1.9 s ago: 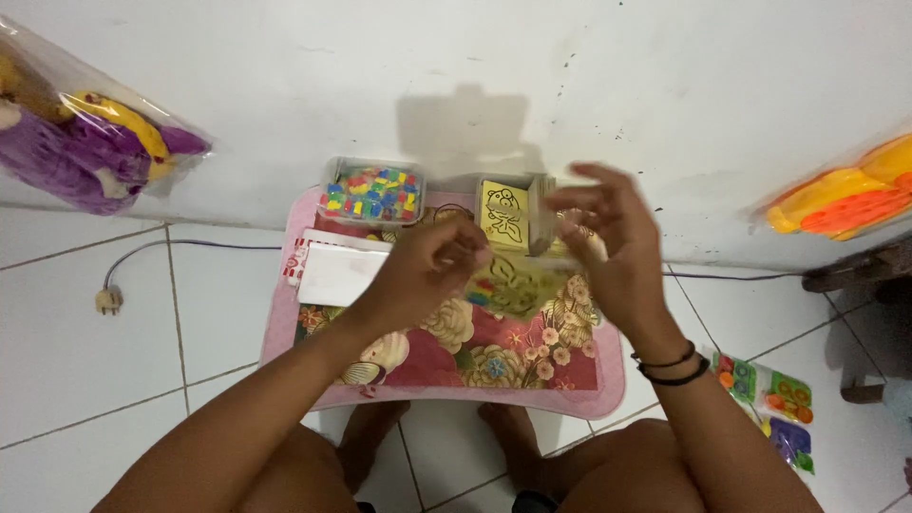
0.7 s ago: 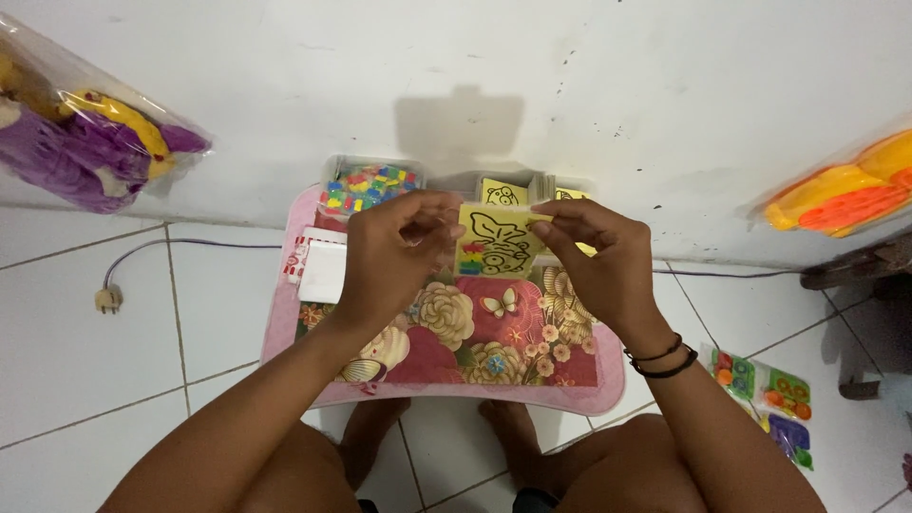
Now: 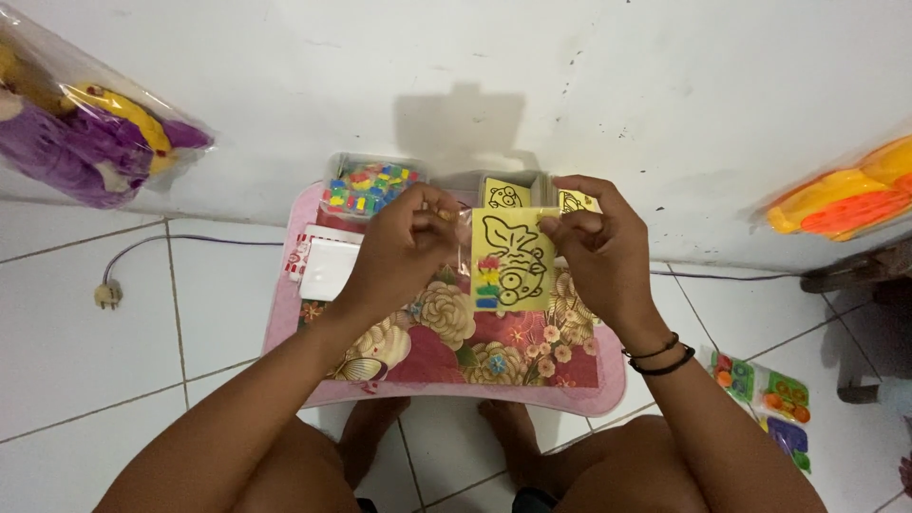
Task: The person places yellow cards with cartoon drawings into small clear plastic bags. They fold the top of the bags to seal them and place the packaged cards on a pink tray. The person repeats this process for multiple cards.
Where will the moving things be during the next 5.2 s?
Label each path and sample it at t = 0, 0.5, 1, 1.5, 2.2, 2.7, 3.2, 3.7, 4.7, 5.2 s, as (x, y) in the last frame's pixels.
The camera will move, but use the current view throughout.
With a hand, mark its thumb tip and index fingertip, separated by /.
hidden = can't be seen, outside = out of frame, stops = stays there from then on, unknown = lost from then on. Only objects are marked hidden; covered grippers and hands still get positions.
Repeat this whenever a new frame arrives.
bagged yellow fish card with colored pieces: (512, 259) (515, 266) (521, 262) (513, 246) (517, 243) (589, 244) (689, 270) (620, 336) (601, 336) (609, 340)
left hand: (456, 244)/(458, 212) (455, 227)/(466, 221) (499, 252)/(499, 256) (484, 240)/(479, 244) (485, 238)/(478, 243) (554, 267)/(551, 230) (614, 317)/(629, 280) (619, 321)/(622, 314) (622, 317)/(630, 314) (638, 308)/(646, 304)
right hand: (543, 223)/(552, 180) (546, 230)/(556, 184) (560, 221)/(570, 184) (538, 243)/(557, 178) (546, 238)/(548, 230) (606, 239)/(607, 236) (705, 259)/(707, 252) (633, 331)/(641, 331) (618, 333)/(623, 333) (645, 299)/(644, 298)

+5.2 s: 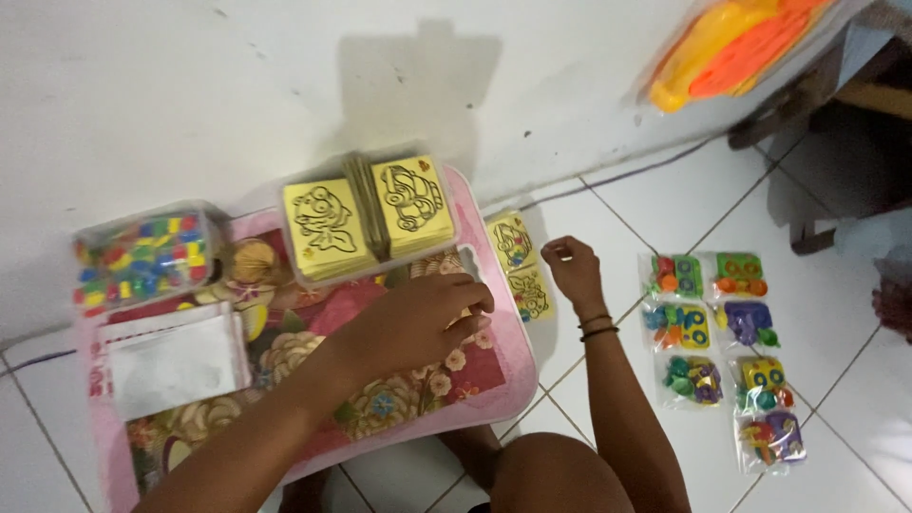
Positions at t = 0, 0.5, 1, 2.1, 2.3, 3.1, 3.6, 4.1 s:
small clear plastic bag: hidden hidden (87, 406) (99, 397) (75, 406) outside outside outside
left hand: (478, 317)/(497, 298) (298, 409)/(313, 366) (192, 436)/(213, 393) (168, 429)/(189, 395) (177, 419)/(201, 388) (137, 444)/(153, 378) (192, 357)/(193, 346) (204, 379)/(198, 353)
right hand: (545, 247)/(546, 245) (352, 329)/(338, 294) (303, 372)/(313, 358) (287, 322)/(292, 325) (275, 321)/(295, 330) (137, 372)/(126, 380) (205, 309)/(196, 246) (205, 354)/(199, 347)

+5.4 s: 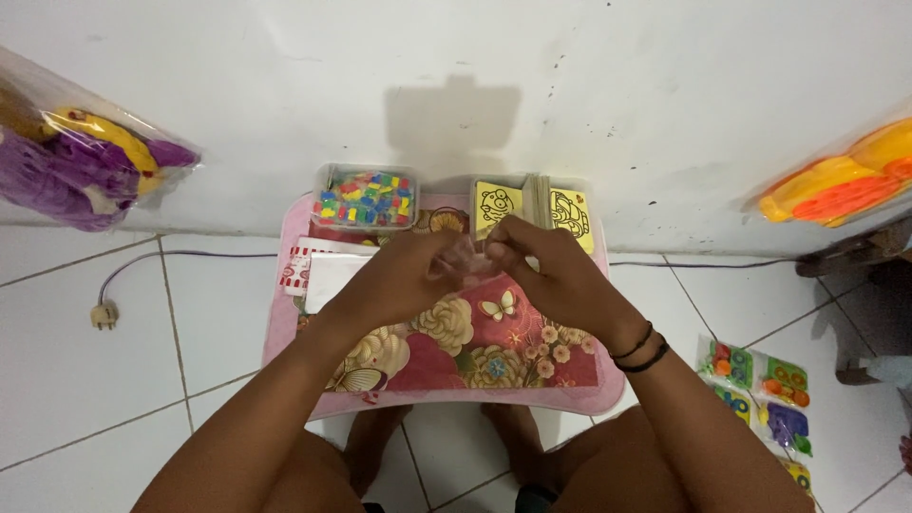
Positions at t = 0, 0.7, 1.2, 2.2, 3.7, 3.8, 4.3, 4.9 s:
yellow fish drawing card: (496, 205) (496, 205) (496, 205) (513, 208) (570, 213) (563, 212) (535, 209) (528, 213)
small clear plastic bag: (465, 261) (450, 245) (446, 245) (447, 245) (471, 252) (470, 253) (470, 231) (475, 255)
left hand: (466, 277)/(474, 251) (437, 267)/(444, 235) (417, 273)/(431, 231) (416, 275)/(430, 243) (447, 273)/(464, 249) (454, 278)/(468, 254) (434, 259)/(483, 212) (495, 293)/(506, 236)
right hand: (498, 249)/(494, 258) (500, 230)/(487, 220) (511, 256)/(511, 256) (548, 190)/(530, 187) (618, 206)/(617, 195) (605, 206)/(605, 192) (586, 213)/(579, 193) (534, 233)/(567, 196)

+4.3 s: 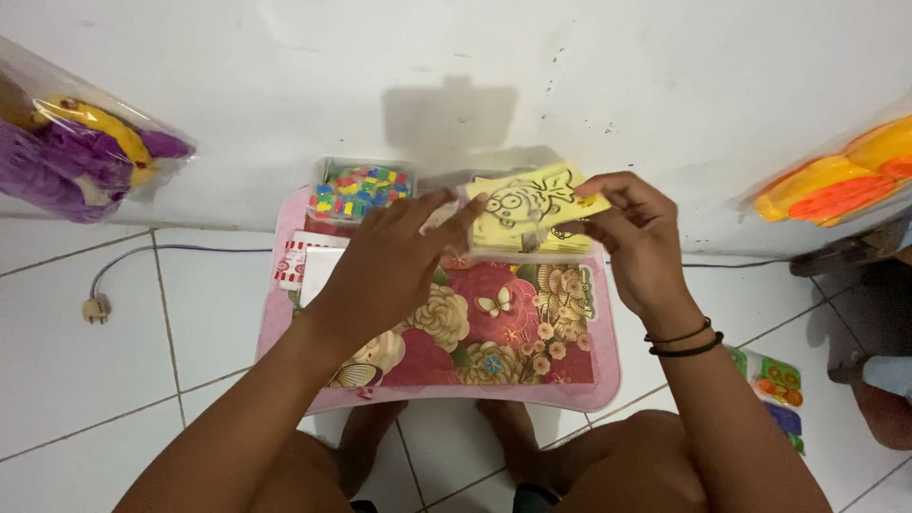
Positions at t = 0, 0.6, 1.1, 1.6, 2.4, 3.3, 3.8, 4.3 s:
yellow fish drawing card: (533, 202) (525, 206) (491, 240) (481, 276) (455, 302) (472, 263) (449, 247) (311, 192)
small clear plastic bag: (467, 224) (473, 247) (488, 253) (494, 266) (474, 279) (495, 248) (473, 233) (346, 161)
left hand: (431, 252)/(481, 204) (492, 286)/(504, 228) (480, 260)/(484, 269) (477, 259)/(467, 279) (474, 250)/(486, 250) (465, 272)/(475, 243) (445, 255)/(448, 220) (322, 207)/(318, 187)
right hand: (585, 207)/(578, 187) (532, 226)/(566, 189) (531, 239)/(532, 213) (523, 239)/(509, 235) (498, 264)/(492, 264) (526, 238)/(524, 235) (541, 214)/(545, 218) (470, 261)/(458, 250)

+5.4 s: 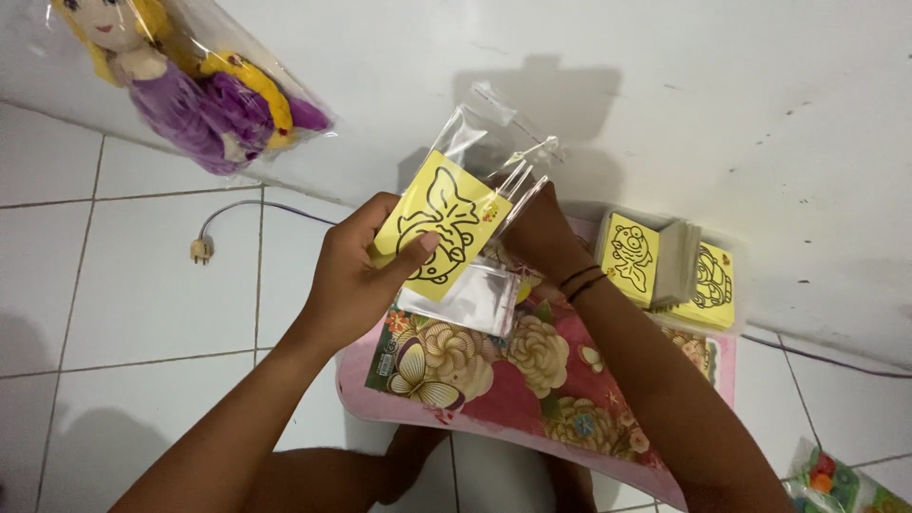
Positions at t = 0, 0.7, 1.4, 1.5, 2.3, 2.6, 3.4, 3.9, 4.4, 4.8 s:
yellow fish drawing card: (440, 225) (564, 342) (624, 408) (627, 412) (624, 419) (614, 411) (617, 410) (621, 414) (619, 409) (587, 354)
small clear plastic bag: (465, 192) (600, 328) (648, 396) (655, 402) (647, 412) (639, 409) (653, 415) (656, 418) (650, 411) (621, 347)
strip of small colored packets: hidden (722, 281) (704, 381) (701, 388) (662, 391) (627, 382) (606, 380) (602, 382) (593, 376) (554, 331)
left hand: (433, 237)/(434, 224) (557, 361)/(568, 319) (622, 411)/(632, 347) (623, 423)/(646, 363) (620, 417)/(641, 374) (635, 427)/(654, 377) (650, 407)/(640, 394) (640, 408)/(620, 393) (628, 402)/(623, 378) (574, 330)/(593, 313)
right hand: (498, 219)/(495, 210) (696, 283)/(717, 242) (735, 390)/(730, 352) (727, 398)/(728, 364) (672, 395)/(659, 361) (656, 387)/(646, 360) (647, 386)/(647, 368) (631, 394)/(624, 367) (623, 387)/(611, 357) (666, 318)/(641, 310)

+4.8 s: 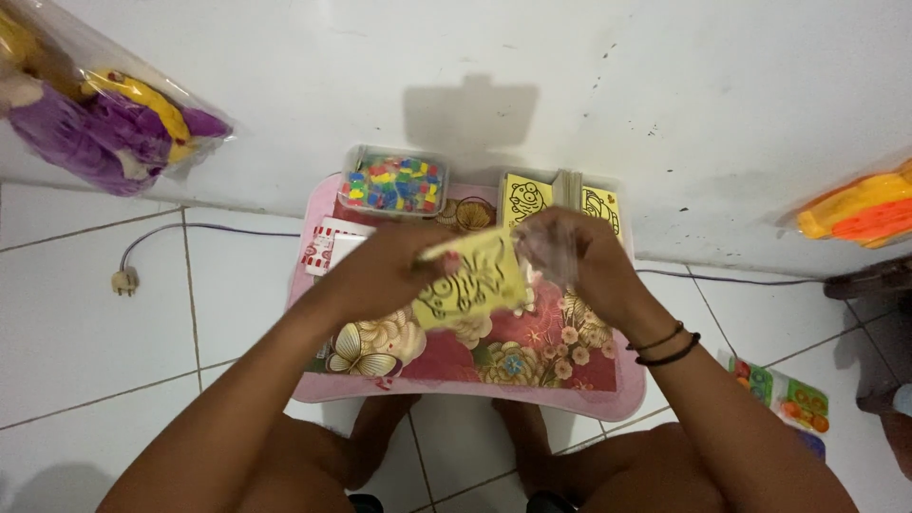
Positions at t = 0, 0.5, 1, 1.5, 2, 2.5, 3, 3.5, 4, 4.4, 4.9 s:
yellow fish drawing card: (469, 279) (433, 232) (415, 242) (416, 244) (428, 244) (476, 265) (492, 279) (495, 301) (494, 290) stops
small clear plastic bag: (497, 268) (457, 209) (439, 218) (440, 225) (453, 225) (505, 247) (526, 263) (527, 287) (524, 278) stops
strip of small colored packets: (437, 265) (393, 226) (375, 239) (380, 241) (391, 238) (438, 250) (456, 261) (459, 274) stops
left hand: (451, 259)/(472, 246) (415, 225)/(421, 227) (396, 230)/(409, 229) (401, 233)/(415, 238) (410, 234)/(423, 236) (460, 244)/(476, 250) (470, 257)/(482, 264) (483, 280)/(495, 278) (476, 269)/(489, 273) (477, 266)/(493, 272) (485, 269)/(506, 264)
right hand: (527, 236)/(511, 236) (507, 248)/(511, 244) (476, 237)/(472, 215) (474, 226)/(473, 207) (489, 214)/(494, 197) (619, 195)/(619, 191) (656, 225)/(651, 225) (603, 272)/(586, 262) (563, 282)/(556, 266) (554, 288)/(546, 274) (552, 288)/(543, 277)

